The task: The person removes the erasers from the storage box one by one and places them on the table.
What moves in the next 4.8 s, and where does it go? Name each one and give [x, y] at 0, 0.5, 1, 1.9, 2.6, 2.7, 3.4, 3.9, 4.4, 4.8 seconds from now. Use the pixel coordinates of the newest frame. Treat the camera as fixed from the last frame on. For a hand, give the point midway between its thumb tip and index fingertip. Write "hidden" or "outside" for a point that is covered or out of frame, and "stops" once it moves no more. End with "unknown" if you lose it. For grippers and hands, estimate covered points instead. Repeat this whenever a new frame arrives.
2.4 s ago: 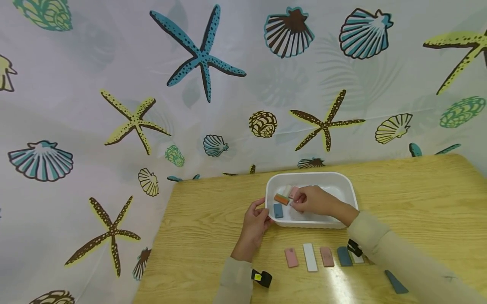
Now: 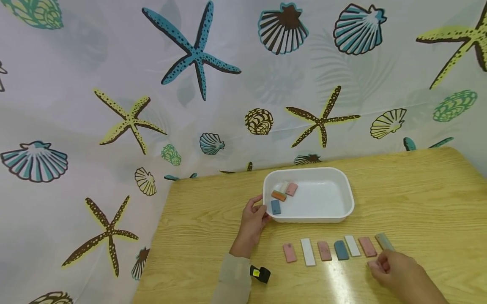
light pink eraser: [291, 189] [291, 189] [291, 189] [291, 189] [290, 194] [289, 195] [292, 194] [294, 194] [294, 187] [303, 185]
right hand: [367, 261] [369, 263] [366, 255] [308, 203] [290, 192] [289, 193] [287, 191] [292, 195] [291, 183] [297, 179]

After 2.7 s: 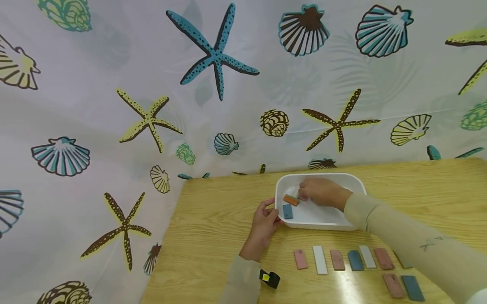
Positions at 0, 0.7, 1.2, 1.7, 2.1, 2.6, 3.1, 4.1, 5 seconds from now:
light pink eraser: [303, 198] [306, 197] [308, 197] [309, 190] [318, 188] [322, 218] [339, 243] [372, 258] [373, 274]
right hand: [303, 196] [300, 194] [306, 198] [306, 186] [313, 182] [317, 213] [331, 238] [366, 255] [367, 271]

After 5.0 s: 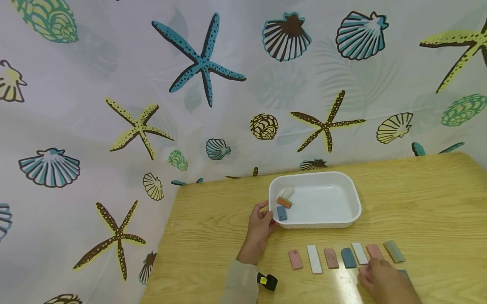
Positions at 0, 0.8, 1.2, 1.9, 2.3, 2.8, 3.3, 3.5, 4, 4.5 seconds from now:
orange and green eraser: [284, 203] [284, 203] [284, 203] [284, 203] [281, 199] hidden hidden hidden [287, 195] [285, 187]
right hand: [359, 268] [357, 262] [334, 230] [293, 203] [283, 199] [280, 195] [280, 195] [280, 195] [285, 194] [283, 182]

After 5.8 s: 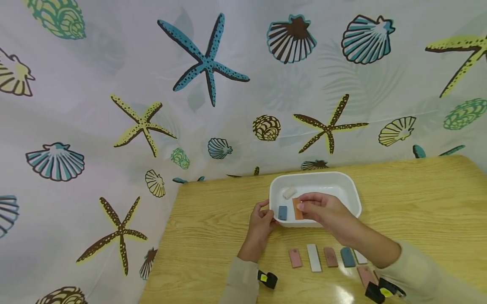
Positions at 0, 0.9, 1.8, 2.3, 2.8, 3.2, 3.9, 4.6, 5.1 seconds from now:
orange and green eraser: [299, 209] [327, 247] [346, 275] [347, 276] [348, 276] [350, 283] stops
right hand: [297, 201] [323, 242] [340, 270] [341, 271] [339, 269] [341, 243] [313, 201] [295, 190] [288, 192]

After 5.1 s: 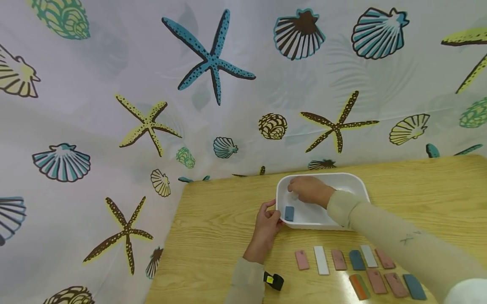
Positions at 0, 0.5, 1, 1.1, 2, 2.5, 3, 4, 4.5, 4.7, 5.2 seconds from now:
off-white eraser: [294, 195] [293, 195] [296, 195] [297, 196] [315, 219] [337, 249] [340, 261] [338, 284] [335, 284] [340, 291] [340, 291]
right hand: [295, 192] [293, 193] [293, 194] [294, 195] [310, 210] [330, 237] [334, 258] [330, 279] [327, 277] [313, 251] [296, 207]

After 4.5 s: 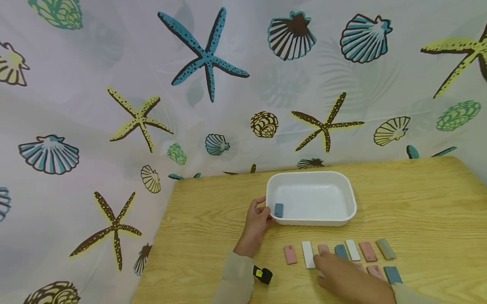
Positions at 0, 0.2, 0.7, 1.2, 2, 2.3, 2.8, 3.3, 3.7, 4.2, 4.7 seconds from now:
blue eraser: [279, 210] [279, 210] [279, 210] [277, 211] [279, 214] [280, 211] [286, 195] [304, 186] [332, 185] [327, 214] [315, 245]
right hand: [314, 270] [302, 245] [286, 204] [279, 205] [275, 211] [278, 208] [284, 194] [300, 182] [329, 180] [323, 207] [311, 238]

